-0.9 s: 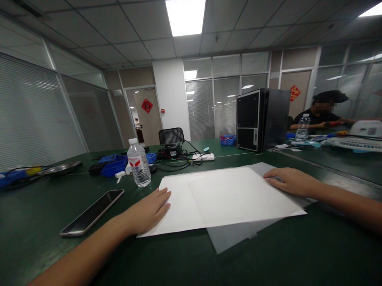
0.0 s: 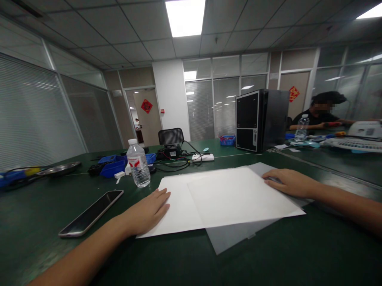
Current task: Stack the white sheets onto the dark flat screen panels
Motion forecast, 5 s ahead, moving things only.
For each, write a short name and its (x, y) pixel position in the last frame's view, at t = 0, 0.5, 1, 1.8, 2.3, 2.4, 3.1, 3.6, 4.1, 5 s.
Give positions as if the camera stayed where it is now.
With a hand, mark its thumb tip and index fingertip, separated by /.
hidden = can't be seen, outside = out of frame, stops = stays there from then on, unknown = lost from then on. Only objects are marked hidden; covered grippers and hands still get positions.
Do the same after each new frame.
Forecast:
translucent white film sheet: (241, 199) (240, 199) (241, 199) (240, 199) (240, 199) (240, 199) (232, 205) (227, 208) (225, 211) (222, 213)
right hand: (266, 182)/(263, 179) (266, 183)/(262, 179) (267, 183)/(262, 178) (267, 184)/(261, 179) (267, 184)/(261, 179) (267, 184)/(261, 179) (263, 187)/(257, 183) (263, 189)/(256, 186) (264, 185)/(259, 185) (264, 188)/(258, 188)

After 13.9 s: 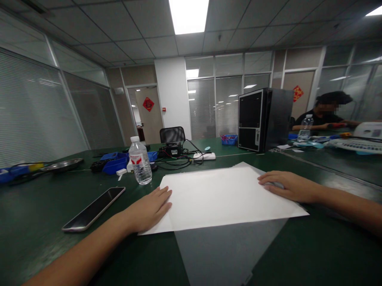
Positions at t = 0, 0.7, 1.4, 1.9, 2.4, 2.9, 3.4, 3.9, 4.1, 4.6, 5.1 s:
translucent white film sheet: (220, 211) (214, 207) (211, 200) (212, 199) (212, 197) (211, 194) stops
left hand: (173, 205)/(172, 192) (176, 204)/(173, 190) (168, 198)/(170, 190) (175, 201)/(170, 189) (171, 201)/(169, 188) (167, 194)/(168, 185) (173, 245)/(187, 200) (172, 240)/(186, 204) (172, 237)/(186, 200) (172, 230)/(184, 194) (172, 193)/(167, 184)
right hand: (267, 189)/(259, 185) (264, 189)/(257, 186) (278, 221)/(251, 192) (278, 217)/(254, 196) (277, 212)/(256, 193) (276, 210)/(256, 193) (276, 211)/(257, 196) (276, 210)/(259, 196) (276, 210)/(258, 196) (270, 192)/(259, 184) (267, 175)/(268, 177)

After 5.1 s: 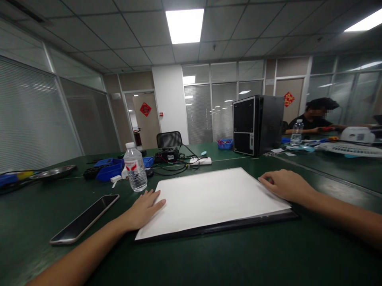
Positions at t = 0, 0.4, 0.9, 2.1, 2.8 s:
translucent white film sheet: (208, 199) (209, 200) (209, 200) (211, 181) (209, 190)
dark flat screen panel with white sheet: (208, 202) (208, 202) (209, 201) (211, 185) (211, 194)
left hand: (166, 200)/(161, 190) (167, 206)/(161, 191) (164, 197)/(159, 191) (156, 195)/(162, 186) (165, 209)/(175, 200)
right hand: (259, 180)/(261, 181) (257, 186)/(260, 186) (257, 179)/(254, 176) (271, 169)/(267, 175) (266, 187)/(269, 173)

